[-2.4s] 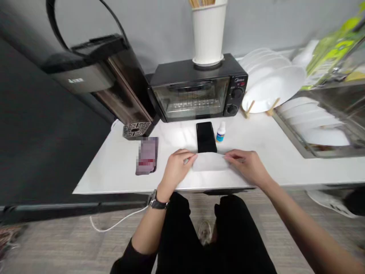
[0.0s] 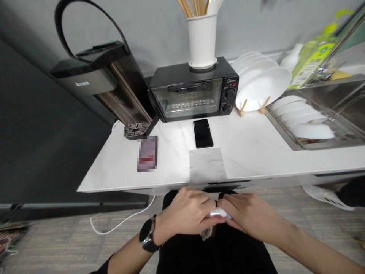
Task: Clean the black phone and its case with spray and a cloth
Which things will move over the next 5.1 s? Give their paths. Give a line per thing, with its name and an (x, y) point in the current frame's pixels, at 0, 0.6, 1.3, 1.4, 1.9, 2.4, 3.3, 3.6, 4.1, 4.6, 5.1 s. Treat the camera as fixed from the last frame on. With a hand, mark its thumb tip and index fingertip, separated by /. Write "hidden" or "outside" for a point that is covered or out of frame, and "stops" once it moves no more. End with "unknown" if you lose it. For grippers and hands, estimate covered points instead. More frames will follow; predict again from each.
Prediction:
small white and blue spray bottle: (222, 214) (265, 176) (244, 161) (234, 155) (224, 149) (224, 156) (223, 158) (222, 156) stops
small clear bottle cap: (213, 213) (176, 191) hidden hidden hidden hidden hidden hidden hidden hidden hidden
left hand: (229, 223)/(209, 213) (184, 193)/(172, 197) (187, 137)/(178, 147) (186, 124)/(179, 134) (194, 127)/(187, 136) stops
right hand: (221, 216)/(225, 215) (255, 176)/(261, 181) (235, 162)/(233, 157) (227, 160)/(226, 147) (216, 153)/(211, 142) (219, 158)/(209, 151) (219, 159)/(211, 156) (218, 159)/(210, 152) (215, 157)/(205, 149) stops

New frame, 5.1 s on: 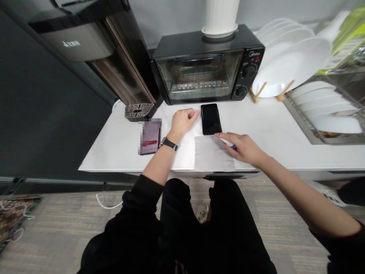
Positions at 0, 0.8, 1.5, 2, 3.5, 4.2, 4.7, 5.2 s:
small white and blue spray bottle: (229, 144) (233, 142) (233, 140) (233, 138) (236, 138) (243, 104) (245, 100) (245, 100)
small clear bottle cap: hidden hidden hidden hidden (225, 128) (248, 95) (249, 91) (249, 91)
black phone: (211, 119) (211, 119) (211, 119) (211, 119) (211, 119) (211, 119) (205, 118) (210, 110)
left hand: (199, 111)/(192, 122) (199, 112)/(191, 121) (199, 111)/(191, 121) (200, 111)/(194, 121) (233, 135)/(229, 134) (201, 115)/(199, 113) (208, 117)/(204, 110) (210, 125)/(209, 107)
right hand: (224, 146)/(214, 135) (227, 142)/(222, 137) (226, 143)/(229, 122) (226, 141)/(236, 114) (228, 139)/(222, 123) (235, 113)/(245, 93) (262, 107)/(262, 104) (219, 105)/(215, 103)

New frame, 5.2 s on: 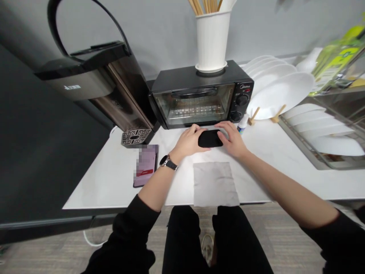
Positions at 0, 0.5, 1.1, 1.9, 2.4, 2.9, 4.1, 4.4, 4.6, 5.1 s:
black phone: (208, 139) (211, 139) (212, 139) (213, 139) (213, 138) (210, 131) (211, 132) (211, 133) (211, 133) (184, 122)
left hand: (209, 150)/(207, 132) (211, 151)/(209, 130) (213, 150)/(211, 129) (215, 150)/(212, 128) (216, 150)/(213, 126) (214, 142)/(205, 120) (215, 147)/(206, 120) (215, 146)/(208, 120) (215, 144)/(209, 121) (194, 130)/(184, 108)
right hand: (216, 132)/(213, 129) (219, 126)/(218, 135) (223, 124)/(219, 132) (224, 124)/(222, 133) (225, 122)/(221, 133) (222, 124)/(213, 127) (221, 123)/(215, 128) (221, 126)/(216, 128) (222, 126)/(220, 122) (221, 124)/(220, 124)

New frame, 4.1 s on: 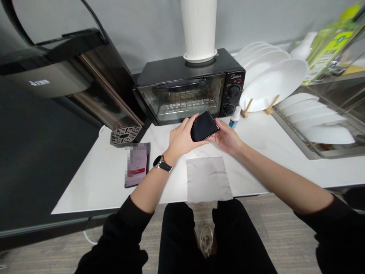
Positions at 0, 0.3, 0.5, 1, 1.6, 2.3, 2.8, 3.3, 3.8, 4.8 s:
light grey cleaning cloth: (208, 179) (208, 179) (208, 179) (208, 179) (208, 179) (208, 179) (208, 179) (208, 179) (242, 165) (199, 167)
black phone: (202, 127) (203, 128) (202, 128) (172, 117) (177, 119) (197, 138) stops
translucent phone case with black rim: (206, 129) (206, 130) (208, 129) (200, 133) (210, 148) (210, 153) (209, 149) (191, 167) (197, 172) (213, 168)
left hand: (208, 142)/(198, 114) (209, 141)/(200, 114) (208, 139)/(201, 115) (183, 126)/(172, 102) (184, 121)/(176, 101) (200, 141)/(206, 130) (189, 124)/(195, 117) (186, 182)/(178, 160) (189, 189)/(183, 162) (201, 187)/(194, 155)
right hand: (213, 117)/(207, 123) (213, 120)/(208, 122) (213, 120)/(213, 116) (213, 118)/(212, 118) (217, 118)/(213, 123) (215, 120)/(209, 126) (219, 119)/(213, 124) (217, 154)/(220, 137) (258, 157)/(257, 157) (192, 197)/(189, 182)

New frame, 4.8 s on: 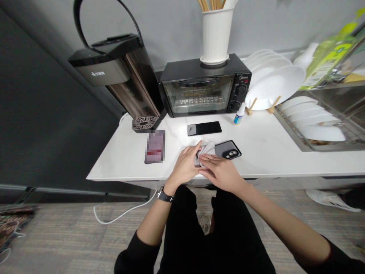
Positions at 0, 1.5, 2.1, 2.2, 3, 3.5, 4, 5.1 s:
light grey cleaning cloth: (206, 150) (208, 155) (227, 148) (220, 149) (221, 147) (212, 157) (214, 146) (204, 158)
right hand: (200, 172)/(198, 161) (195, 169)/(202, 155) (218, 161)/(225, 147) (205, 164)/(216, 149) (206, 160)/(223, 144) (213, 171)/(213, 157) (196, 157)/(214, 144) (194, 182)/(199, 160)

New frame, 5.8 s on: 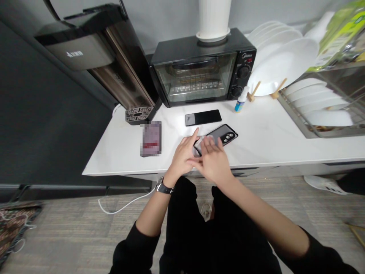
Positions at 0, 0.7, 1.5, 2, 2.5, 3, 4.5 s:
light grey cleaning cloth: (203, 143) (211, 135) (220, 134) (213, 146) (201, 147) (225, 136) (225, 137)
left hand: (202, 155)/(200, 128) (206, 157)/(203, 128) (210, 158)/(204, 128) (209, 159)/(202, 128) (203, 156)/(202, 128) (210, 158)/(205, 129) (210, 158)/(204, 129)
right hand: (186, 161)/(202, 141) (195, 155)/(212, 136) (209, 149)/(221, 133) (213, 163)/(214, 145) (186, 170)/(199, 145) (220, 148)/(226, 133) (223, 151)/(224, 138)

